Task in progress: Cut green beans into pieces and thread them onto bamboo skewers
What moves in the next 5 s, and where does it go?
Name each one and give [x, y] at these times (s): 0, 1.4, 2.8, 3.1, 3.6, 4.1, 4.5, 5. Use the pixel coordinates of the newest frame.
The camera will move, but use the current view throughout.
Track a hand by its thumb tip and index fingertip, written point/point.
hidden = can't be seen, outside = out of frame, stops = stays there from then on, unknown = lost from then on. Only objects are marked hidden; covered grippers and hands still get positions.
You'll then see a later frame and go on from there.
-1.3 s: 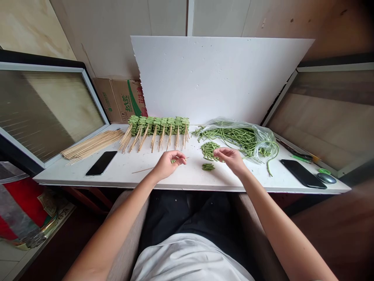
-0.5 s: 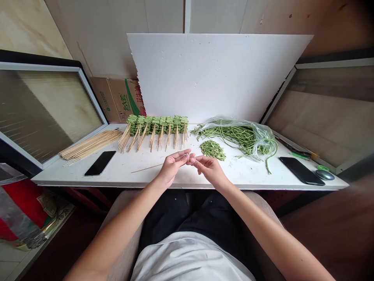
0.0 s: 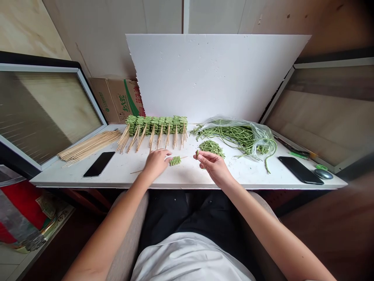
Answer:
bamboo skewer with green bean pieces: [171, 162] [188, 145] stops
cut green bean piece: [196, 155] [224, 139] stops
left hand: [174, 159]/[172, 156] [163, 150]/[169, 152] [160, 153]/[169, 153] [159, 153]/[169, 153] [159, 153]/[170, 153] [155, 154]/[167, 153] [155, 153]/[168, 152] [159, 150]/[169, 152]
right hand: [197, 156]/[197, 153] [227, 138]/[222, 139] [222, 140]/[218, 141] [221, 140]/[217, 142] [222, 139]/[217, 141] [222, 140]/[216, 142] [222, 141]/[217, 141] [223, 142]/[220, 138]

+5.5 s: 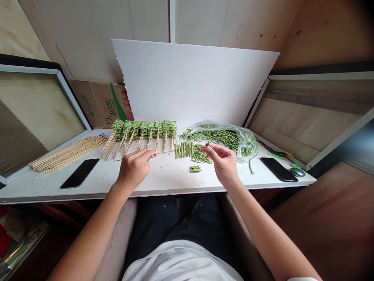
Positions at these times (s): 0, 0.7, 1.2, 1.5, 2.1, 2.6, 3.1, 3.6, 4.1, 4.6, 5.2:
cut green bean piece: [208, 144] [207, 145] [208, 145] [209, 143] [205, 147] [204, 146] [201, 149] [199, 149] [196, 151] [193, 154] [189, 153]
left hand: [141, 159]/[155, 157] [146, 156]/[155, 158] [147, 157]/[155, 159] [152, 153]/[156, 155] [145, 159]/[154, 160] [153, 153]/[155, 154] [146, 158]/[154, 159] [144, 159]/[155, 158] [145, 155]/[154, 157] [147, 160]/[156, 161] [144, 158]/[156, 157]
right hand: [206, 149]/[207, 146] [207, 148]/[207, 145] [207, 148]/[208, 148] [208, 145]/[209, 145] [204, 149]/[204, 149] [204, 148]/[205, 146] [199, 151]/[201, 151] [199, 152]/[200, 151] [196, 152]/[197, 152] [195, 155]/[195, 153] [192, 156]/[191, 154]

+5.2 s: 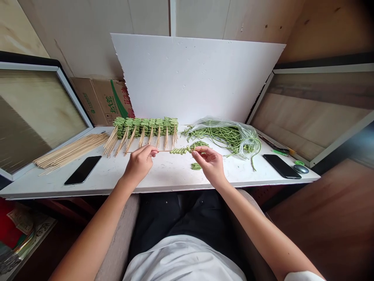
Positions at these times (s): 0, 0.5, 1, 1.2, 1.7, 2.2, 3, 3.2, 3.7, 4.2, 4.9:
bamboo skewer with green bean pieces: [171, 151] [166, 146] [164, 148] [164, 149] [164, 150] [164, 150] [165, 148] [169, 149] [173, 149] [175, 149] [178, 149]
cut green bean piece: [191, 150] [178, 143] [176, 146] [176, 148] [176, 149] [175, 148] [178, 146] [184, 147] [188, 148] [189, 147] [191, 144]
cut green bean piece: hidden hidden hidden hidden [197, 164] [197, 166] [201, 152] [206, 147] [203, 149] [202, 148] [196, 150]
left hand: [146, 155]/[157, 154] [144, 153]/[152, 151] [147, 151]/[151, 154] [147, 152]/[151, 154] [148, 152]/[151, 154] [147, 152]/[151, 154] [147, 150]/[151, 152] [148, 152]/[155, 153] [150, 154]/[158, 155] [154, 152]/[159, 154] [160, 155]/[164, 158]
right hand: [193, 152]/[193, 151] [203, 147]/[204, 147] [203, 144]/[202, 149] [206, 150]/[203, 158] [205, 158]/[201, 161] [199, 168]/[197, 169] [202, 152]/[200, 151] [208, 147]/[204, 147] [205, 149]/[203, 149] [205, 147]/[202, 151] [201, 160]/[194, 156]

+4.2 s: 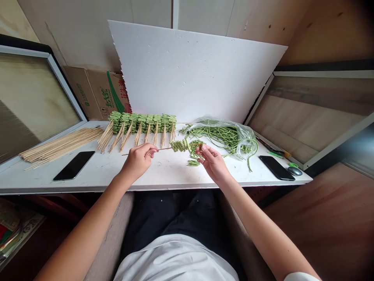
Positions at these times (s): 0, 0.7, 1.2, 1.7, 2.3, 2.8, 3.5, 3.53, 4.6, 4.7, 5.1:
bamboo skewer with green bean pieces: [172, 147] [176, 147] [176, 146] [177, 148] [177, 150] [176, 150] [177, 151] [177, 151] [178, 153] stops
cut green bean piece: [200, 147] [194, 149] [210, 141] [208, 142] [207, 143] [206, 144] [205, 145] [205, 145] [202, 152] [202, 152] [197, 153]
left hand: [151, 150]/[156, 152] [157, 153]/[161, 156] [156, 152]/[160, 154] [157, 153]/[161, 156] [156, 154]/[162, 156] [154, 155]/[161, 157] [153, 157]/[162, 157] [152, 157]/[162, 157] [153, 159]/[163, 159] [153, 160]/[164, 158] [157, 161]/[166, 161]
right hand: [203, 146]/[200, 150] [199, 159]/[192, 154] [211, 143]/[210, 141] [210, 143]/[208, 143] [209, 144]/[207, 144] [207, 146]/[206, 145] [206, 146]/[206, 145] [206, 146]/[206, 145] [203, 150]/[201, 151] [202, 150]/[201, 152] [198, 153]/[198, 157]

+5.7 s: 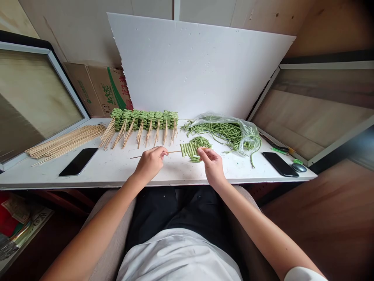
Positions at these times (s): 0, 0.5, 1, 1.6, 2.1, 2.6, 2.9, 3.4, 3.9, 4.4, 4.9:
bamboo skewer with green bean pieces: [182, 151] [180, 150] [181, 151] [180, 151] [171, 143] [170, 143] [171, 144] [170, 144] [172, 146] stops
cut green bean piece: [198, 151] [194, 149] [194, 150] [194, 150] [185, 140] [184, 140] [185, 141] [184, 142] [186, 144] stops
left hand: [157, 156]/[167, 156] [153, 154]/[164, 154] [153, 154]/[164, 155] [153, 155]/[164, 155] [151, 150]/[157, 149] [151, 149]/[157, 149] [152, 149]/[158, 150] stops
right hand: [199, 150]/[198, 153] [195, 153]/[196, 154] [194, 152]/[195, 157] [191, 155]/[193, 159] [200, 158]/[199, 158] [198, 157]/[198, 156] [197, 157]/[197, 154] [194, 167]/[196, 152] [195, 164]/[196, 153] [193, 161]/[195, 158] [192, 161]/[194, 160]

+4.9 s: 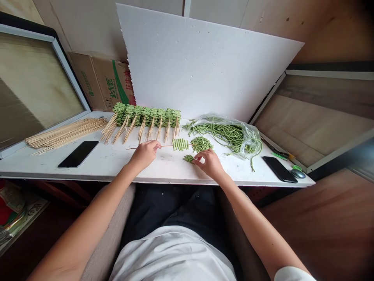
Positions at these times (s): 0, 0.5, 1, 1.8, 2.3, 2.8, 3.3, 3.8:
cut green bean piece: [193, 159] [194, 159] [206, 148] [210, 143] [210, 143] [207, 145] [205, 146] [204, 147]
right hand: [193, 161]/[194, 159] [196, 160]/[193, 160] [207, 147]/[205, 150] [212, 143]/[209, 147] [211, 143]/[210, 147] [208, 144]/[208, 146] [207, 145]/[206, 146] [205, 147]/[204, 147]

